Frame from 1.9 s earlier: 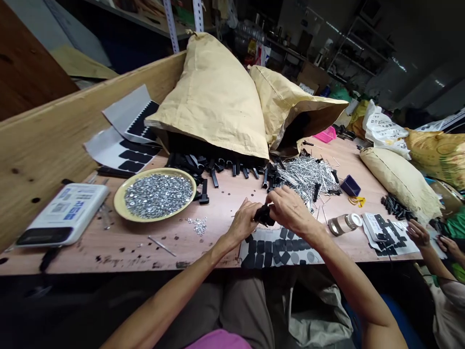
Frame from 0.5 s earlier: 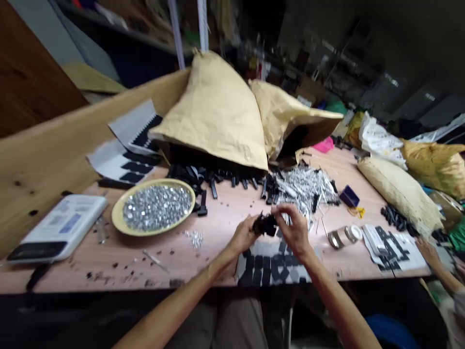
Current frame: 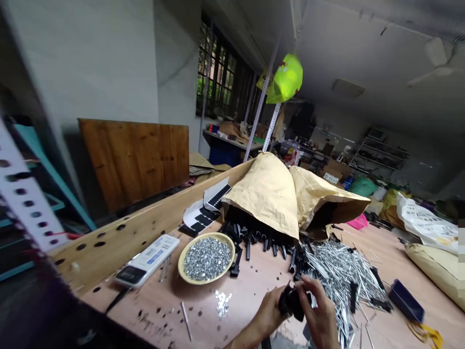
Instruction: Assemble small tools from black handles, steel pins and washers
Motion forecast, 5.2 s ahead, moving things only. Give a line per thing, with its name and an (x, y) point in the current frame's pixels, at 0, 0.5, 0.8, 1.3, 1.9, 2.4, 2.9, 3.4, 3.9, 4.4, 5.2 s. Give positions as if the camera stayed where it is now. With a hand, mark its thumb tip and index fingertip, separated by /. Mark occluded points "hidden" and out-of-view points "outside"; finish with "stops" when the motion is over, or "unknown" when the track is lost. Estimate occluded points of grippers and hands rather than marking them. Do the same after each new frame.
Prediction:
bunch of black handles: (291, 302) (285, 279) (284, 267) (274, 272) (278, 280) (285, 289) (292, 285) (283, 281) (270, 273) (273, 275) (281, 284)
left hand: (291, 309)/(294, 304) (284, 290)/(288, 281) (277, 274)/(281, 261) (283, 290)/(274, 284) (283, 294)/(280, 290) (287, 306)/(287, 298) (298, 310)/(294, 292) (292, 307)/(287, 296) (281, 292)/(274, 288) (285, 291)/(278, 289) (284, 299)/(278, 297)
right hand: (298, 290)/(295, 282) (286, 207)/(288, 187) (301, 212)/(302, 190) (308, 312)/(302, 311) (316, 277)/(321, 270) (296, 281)/(291, 275) (292, 293)/(281, 289) (292, 291)/(278, 279) (310, 302)/(308, 310) (314, 305)/(309, 302) (295, 284)/(287, 283)

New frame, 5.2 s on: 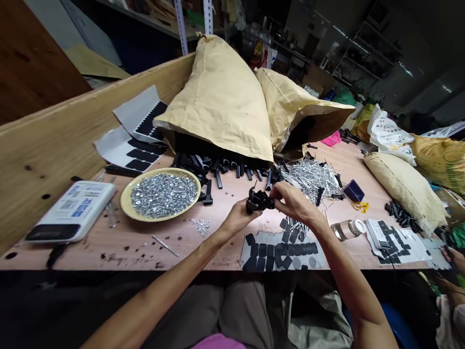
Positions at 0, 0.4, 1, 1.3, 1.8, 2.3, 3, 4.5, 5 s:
bunch of black handles: (259, 202) (260, 195) (260, 194) (262, 193) (263, 192) (267, 195) (267, 191) (253, 193) (249, 193)
left hand: (264, 211)/(258, 211) (270, 206)/(268, 201) (267, 200)/(263, 199) (263, 201)/(261, 197) (273, 203)/(268, 198) (269, 201)/(268, 188) (271, 194)/(268, 200) (252, 193)/(248, 195) (247, 189)/(245, 194)
right hand: (273, 200)/(266, 200) (268, 200)/(263, 198) (265, 201)/(263, 197) (266, 198)/(262, 199) (268, 196)/(264, 192) (268, 197)/(268, 186) (267, 193)/(266, 194) (251, 191)/(255, 188) (250, 196)/(258, 187)

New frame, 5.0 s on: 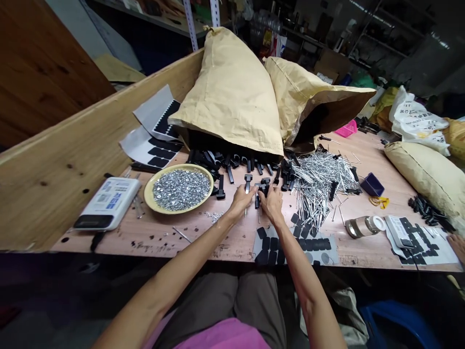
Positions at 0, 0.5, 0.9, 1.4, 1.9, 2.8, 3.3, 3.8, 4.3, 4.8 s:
black handle with steel pin: hidden (256, 222) (243, 232) (185, 267) (189, 268) (198, 263) (201, 264) (201, 269) (200, 273) (209, 261)
left hand: (259, 184)/(256, 189) (264, 209)/(272, 206) (240, 218)/(237, 219) (211, 224)/(211, 227) (214, 224)/(217, 222) (224, 223)/(233, 217) (231, 224)/(239, 216) (235, 227)/(246, 219) (237, 235)/(249, 230) (238, 231)/(247, 227)
right hand: (262, 191)/(269, 182) (270, 221)/(258, 210) (243, 236)/(238, 231) (227, 212)/(222, 216) (238, 203)/(231, 201) (229, 211)/(236, 207) (237, 214)/(241, 212) (242, 217)/(235, 217) (244, 222)/(238, 223) (241, 222)/(242, 227)

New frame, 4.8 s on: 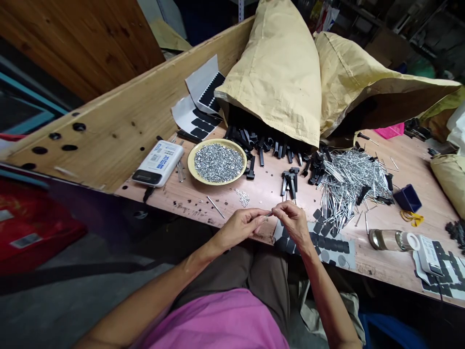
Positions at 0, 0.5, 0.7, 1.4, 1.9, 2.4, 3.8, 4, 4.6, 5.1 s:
black handle with steel pin: (240, 238) (238, 241) (241, 240) (249, 227) (255, 223) (261, 218) stops
black handle with steel pin: hidden hidden hidden (293, 187) (253, 212) (226, 227) (236, 236) (233, 234) (237, 231) (242, 225)
left hand: (270, 218)/(274, 215) (272, 215)/(275, 212) (274, 215)/(273, 214) (273, 210)/(274, 215) (273, 221)/(287, 211) (253, 203)/(256, 204) (266, 210)/(271, 203) (266, 214)/(274, 210) (269, 214)/(275, 214) (267, 212)/(275, 210)
right hand: (272, 208)/(271, 213) (281, 203)/(272, 200) (276, 205)/(274, 210) (291, 201)/(293, 205) (282, 216)/(277, 218) (264, 203)/(257, 207) (274, 206)/(270, 201) (273, 207)/(269, 206) (276, 206)/(271, 208) (277, 203)/(275, 198)

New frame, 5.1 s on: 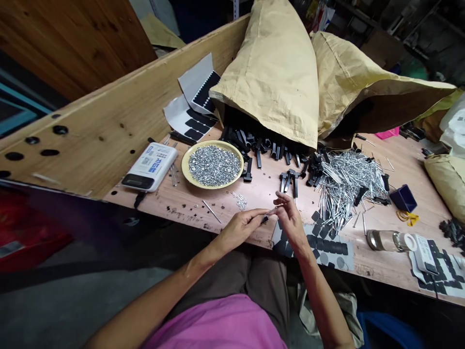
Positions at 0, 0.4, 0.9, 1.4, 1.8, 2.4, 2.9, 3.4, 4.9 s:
black handle with steel pin: (240, 233) (240, 233) (235, 227) (240, 221) (244, 216) stops
black handle with steel pin: hidden hidden (285, 186) (250, 205) (209, 225) (218, 225) (224, 227) (224, 230) (232, 229)
left hand: (265, 217)/(274, 214) (265, 216)/(274, 212) (262, 204)/(263, 207) (271, 213)/(284, 201) (237, 204)/(236, 211) (244, 209)/(248, 201) (252, 209)/(257, 201) (254, 217)/(262, 210) (262, 217)/(267, 215)
right hand: (276, 207)/(273, 202) (277, 205)/(271, 203) (279, 201)/(281, 205) (277, 210)/(274, 213) (250, 202)/(247, 203) (253, 193)/(252, 200) (257, 200)/(253, 201) (259, 210)/(258, 207) (263, 206)/(263, 211)

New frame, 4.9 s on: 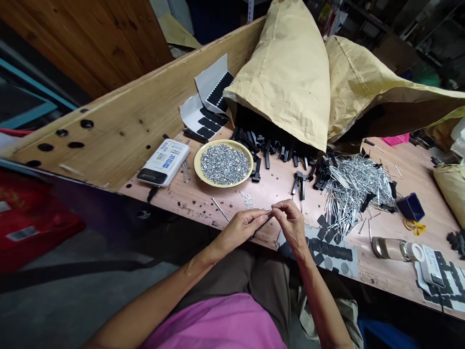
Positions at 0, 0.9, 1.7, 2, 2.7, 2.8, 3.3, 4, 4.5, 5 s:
black handle with steel pin: (241, 229) (226, 211) (239, 217) (251, 224) (253, 228) stops
left hand: (271, 218)/(275, 217) (252, 199)/(251, 194) (266, 205)/(263, 201) (278, 211)/(279, 208) (281, 216)/(282, 209) (282, 216)/(284, 209) (285, 224)/(287, 220) stops
right hand: (272, 207)/(271, 213) (305, 191)/(301, 191) (300, 192)/(296, 194) (286, 202)/(290, 202) (284, 216)/(281, 213) (284, 215)/(283, 209) (286, 216)/(282, 214) (287, 214)/(283, 212) (290, 214)/(287, 213) (288, 215)/(286, 215)

